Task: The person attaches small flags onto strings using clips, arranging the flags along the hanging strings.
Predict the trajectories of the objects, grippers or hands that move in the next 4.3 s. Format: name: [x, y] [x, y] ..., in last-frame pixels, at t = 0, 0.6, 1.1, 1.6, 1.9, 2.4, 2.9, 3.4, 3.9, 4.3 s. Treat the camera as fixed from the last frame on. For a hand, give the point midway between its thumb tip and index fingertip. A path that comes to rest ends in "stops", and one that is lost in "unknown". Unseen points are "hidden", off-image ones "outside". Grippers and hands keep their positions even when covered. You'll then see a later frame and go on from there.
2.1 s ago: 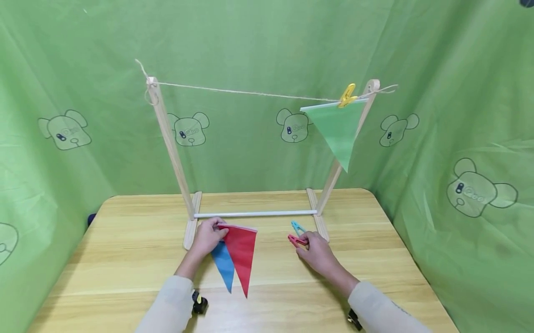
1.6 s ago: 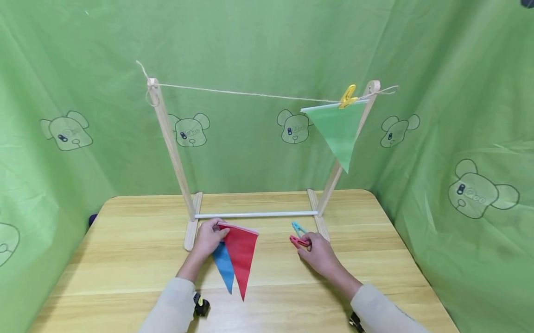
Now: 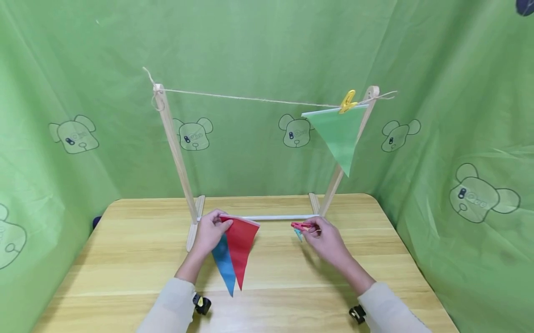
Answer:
red triangular flag: [240, 243] [245, 233] [245, 214] [248, 207] [250, 201] [254, 195] [255, 186] [257, 179] [258, 172] [259, 167]
red clothespin: [303, 227] [302, 216] [300, 199] [297, 191] [297, 186] [300, 174] [301, 160] [300, 146] [297, 132] [296, 119]
left hand: [245, 219] [249, 212] [250, 198] [252, 189] [254, 183] [254, 177] [254, 167] [254, 159] [255, 151] [257, 145]
right hand: [316, 228] [316, 216] [315, 201] [313, 193] [313, 187] [316, 175] [318, 161] [318, 147] [315, 133] [315, 120]

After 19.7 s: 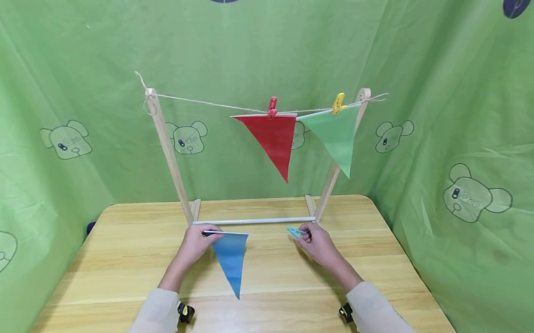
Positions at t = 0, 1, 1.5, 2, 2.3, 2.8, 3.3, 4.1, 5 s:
blue triangular flag: [232, 256] [231, 243] [231, 234] [230, 227] [230, 221] [229, 214] [227, 205] [223, 192] [221, 182]
light blue clothespin: [296, 232] [296, 227] [294, 220] [293, 215] [292, 211] [292, 205] [291, 194] [297, 180] [288, 158]
left hand: [237, 233] [237, 223] [236, 217] [235, 210] [234, 203] [233, 195] [231, 186] [226, 174] [221, 162]
right hand: [310, 234] [311, 229] [309, 222] [309, 216] [308, 212] [308, 206] [308, 196] [314, 181] [306, 159]

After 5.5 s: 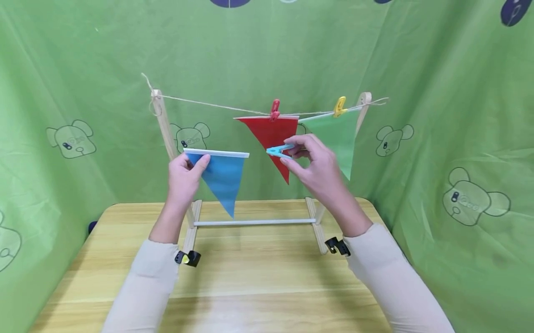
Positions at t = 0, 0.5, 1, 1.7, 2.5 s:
blue triangular flag: [222, 177] [218, 168] [218, 163] [217, 153] [214, 144]
light blue clothespin: [279, 151] [268, 140] [254, 129] [235, 110] [228, 96]
left hand: [222, 156] [218, 148] [217, 140] [213, 130] [210, 120]
right hand: [296, 152] [286, 142] [274, 131] [253, 111] [242, 97]

